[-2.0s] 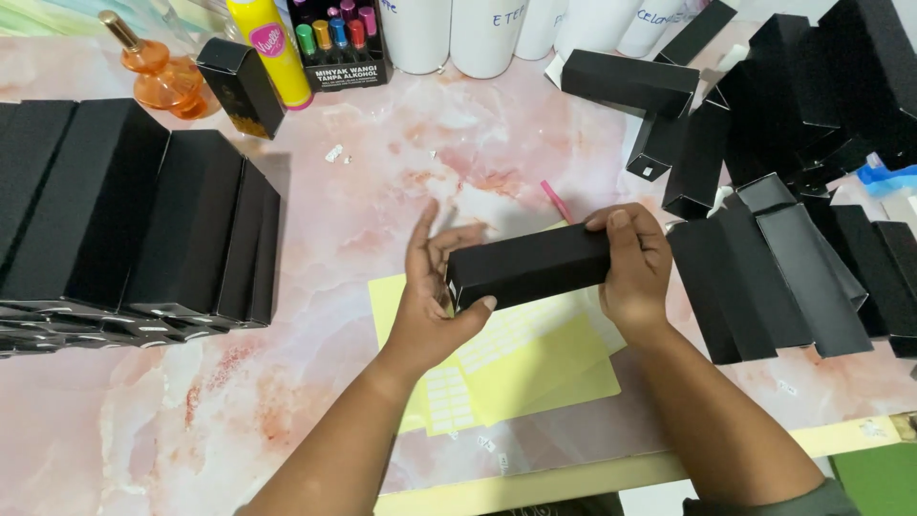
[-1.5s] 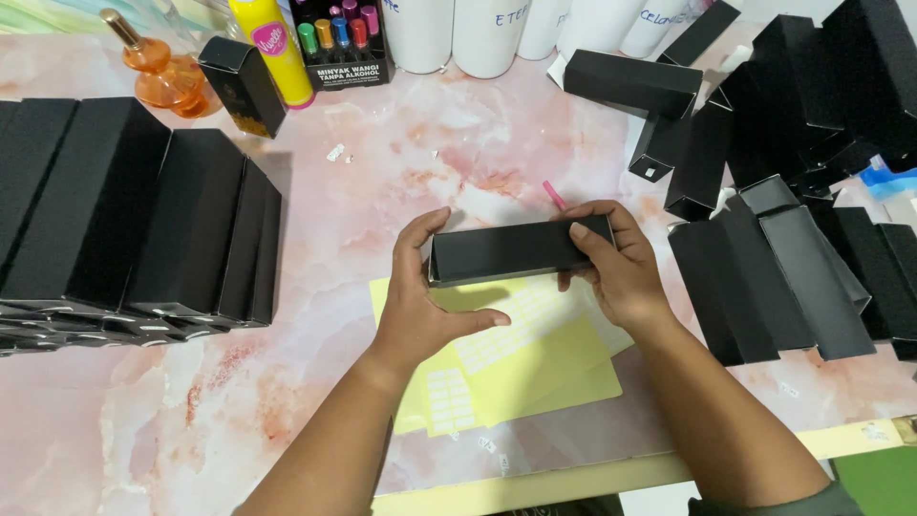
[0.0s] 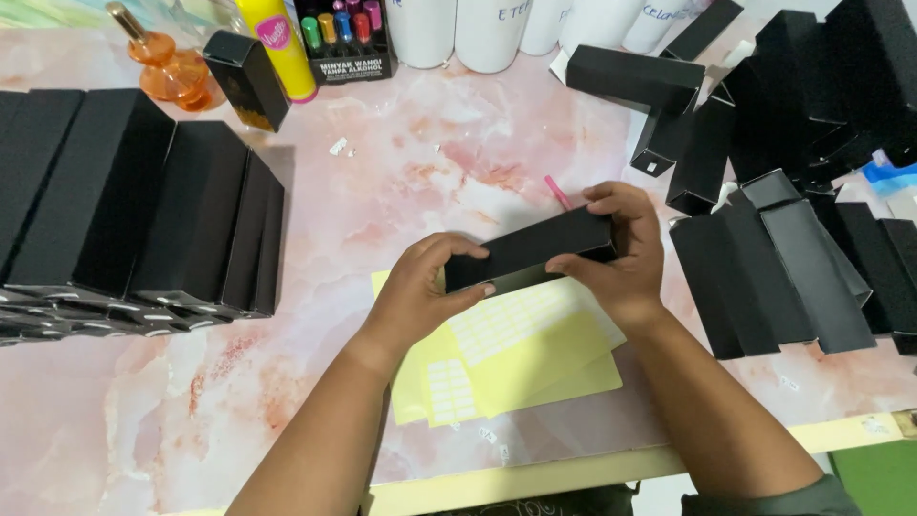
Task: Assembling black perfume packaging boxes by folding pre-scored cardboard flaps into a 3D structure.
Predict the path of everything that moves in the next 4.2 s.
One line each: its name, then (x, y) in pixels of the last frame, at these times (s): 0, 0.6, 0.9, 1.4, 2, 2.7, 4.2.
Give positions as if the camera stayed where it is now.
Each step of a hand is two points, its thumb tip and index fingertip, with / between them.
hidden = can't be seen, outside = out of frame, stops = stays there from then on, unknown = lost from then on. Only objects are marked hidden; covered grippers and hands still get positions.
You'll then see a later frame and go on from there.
long black cardboard box: (530, 251) (517, 204) (403, 138) (168, 177) (157, 198) stops
long black cardboard box: (706, 288) (706, 288) (706, 288) (706, 288) (706, 288) (706, 288) (689, 238)
left hand: (488, 290)/(489, 251) (472, 262)/(412, 210) (377, 248)/(342, 234) (312, 317)/(141, 294) (297, 322)/(141, 318) (450, 281)/(453, 264) (562, 231)/(546, 150)
right hand: (546, 264)/(597, 212) (587, 168)/(597, 172) (458, 62)/(472, 75) (165, 76)/(191, 65) (208, 89)/(210, 83) (475, 334)/(483, 276) (805, 237)/(739, 227)

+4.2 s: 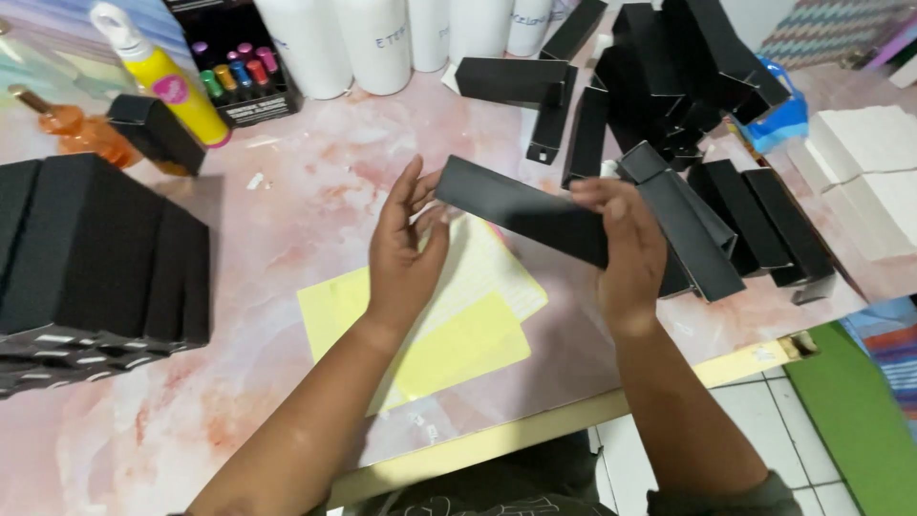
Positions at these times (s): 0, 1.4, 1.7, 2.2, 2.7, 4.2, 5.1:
long black cardboard box: (524, 212) (393, 254) (398, 261) (384, 263) (393, 259) stops
left hand: (445, 224)/(412, 158) (315, 269)/(339, 221) (395, 300)/(344, 234) (394, 310)/(363, 259) (391, 279)/(370, 267) (358, 271)/(355, 266) (364, 271)/(362, 265)
right hand: (622, 197)/(580, 197) (451, 224)/(451, 203) (454, 226)/(446, 212) (420, 275)/(433, 224) (428, 262)/(440, 241) (428, 266)/(420, 246) (439, 247)/(435, 240)

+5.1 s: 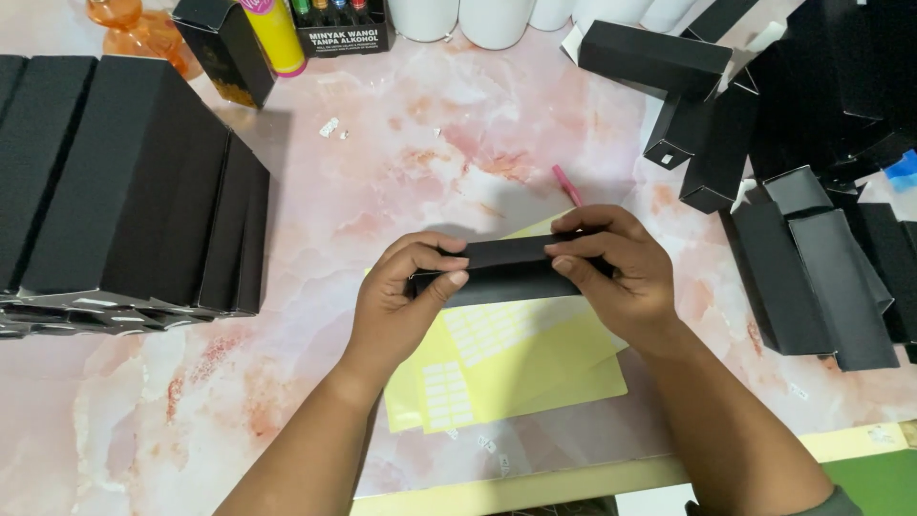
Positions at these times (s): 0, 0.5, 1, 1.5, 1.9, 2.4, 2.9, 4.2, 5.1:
long black cardboard box: (510, 269) (508, 280) (531, 288) (547, 296) (548, 289) (485, 253) (514, 252) (503, 262) (540, 290)
left hand: (463, 274)/(461, 265) (477, 280)/(471, 277) (512, 320)/(485, 259) (513, 322)/(470, 235) (503, 317)/(481, 236) (457, 283)/(377, 193) (458, 279)/(437, 223) (485, 297)/(436, 209) (511, 321)/(445, 212)
right hand: (555, 259)/(553, 249) (525, 280)/(527, 274) (519, 288)/(515, 287) (499, 310)/(496, 306) (499, 321)/(487, 319) (580, 230)/(577, 224) (581, 238)/(581, 216) (541, 259)/(543, 255) (483, 309)/(482, 312)

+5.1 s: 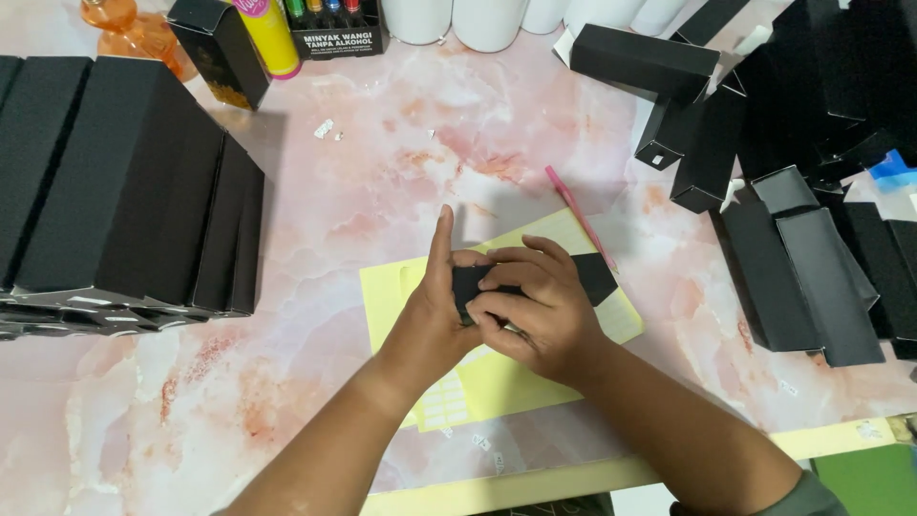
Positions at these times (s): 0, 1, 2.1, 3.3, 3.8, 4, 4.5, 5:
long black cardboard box: (533, 287) (488, 251) (489, 256) (527, 284) (544, 286) (530, 272) (481, 249) (496, 229)
left hand: (505, 318)/(439, 211) (465, 287)/(373, 181) (468, 273)/(457, 262) (495, 313)/(464, 224) (513, 322)/(474, 218) (494, 308)/(444, 208) (448, 285)/(376, 182) (414, 246)/(394, 187)
right hand: (477, 306)/(476, 309) (555, 262)/(568, 201) (533, 256)/(534, 247) (497, 294)/(502, 294) (482, 307)/(480, 303) (503, 296)/(502, 287) (578, 235)/(575, 229) (598, 215)/(604, 192)

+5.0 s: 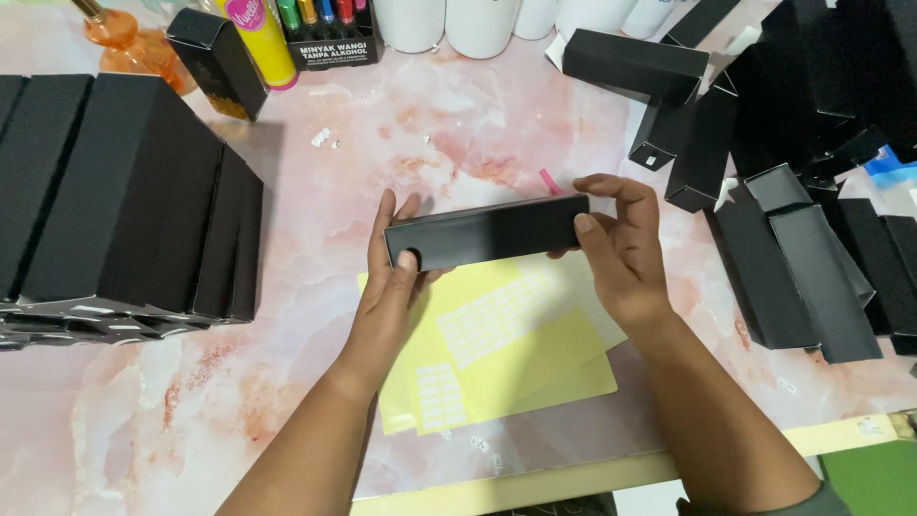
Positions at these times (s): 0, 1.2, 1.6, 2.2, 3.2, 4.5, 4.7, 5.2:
long black cardboard box: (489, 234) (492, 235) (507, 237) (481, 250) (472, 250) (468, 249) (464, 247) (491, 284)
left hand: (407, 253)/(387, 195) (397, 240)/(339, 191) (429, 252)/(406, 216) (431, 251)/(416, 232) (427, 254)/(398, 245) (428, 251)/(394, 243) (425, 251)/(390, 242) (479, 299)/(422, 231)
right hand: (589, 219)/(594, 195) (565, 252)/(589, 275) (574, 249)/(609, 220) (576, 277)/(590, 202) (556, 239)/(558, 213) (575, 248)/(578, 217) (572, 247)/(573, 215) (522, 277)/(536, 212)

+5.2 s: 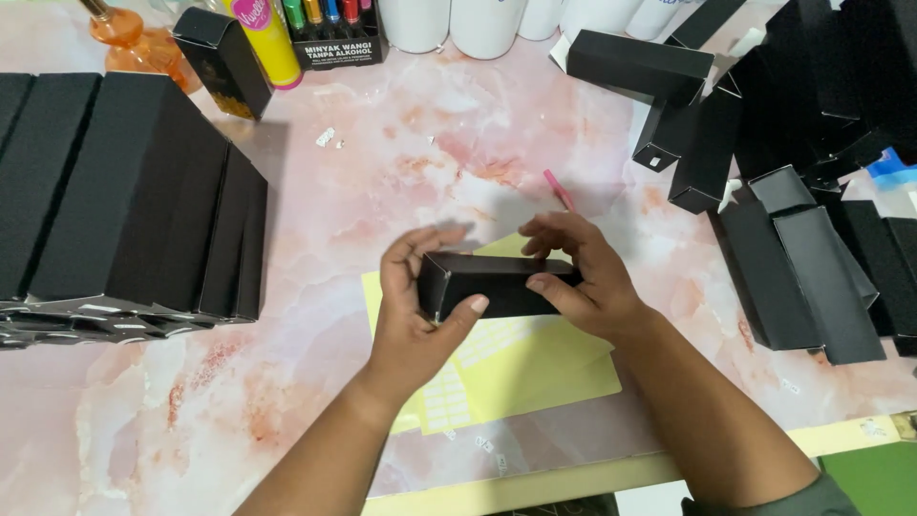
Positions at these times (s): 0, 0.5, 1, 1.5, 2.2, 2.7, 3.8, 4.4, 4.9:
long black cardboard box: (497, 285) (532, 279) (513, 251) (505, 243) (495, 248) (428, 215) (460, 235) stops
pink pen: (559, 191) (559, 191) (559, 191) (559, 191) (559, 191) (574, 224) (603, 231) (587, 222) (590, 218)
left hand: (485, 299)/(429, 232) (500, 305)/(501, 255) (480, 293)/(470, 253) (470, 301)/(460, 251) (472, 304)/(465, 243) (447, 277)/(415, 232) (447, 301)/(438, 241) stops
right hand: (528, 278)/(542, 213) (497, 312)/(514, 236) (481, 295)/(510, 237) (489, 296)/(501, 240) (491, 301)/(488, 247) (586, 257)/(603, 256) (520, 237)/(542, 237) (512, 238)/(533, 249) (513, 237)/(533, 247)

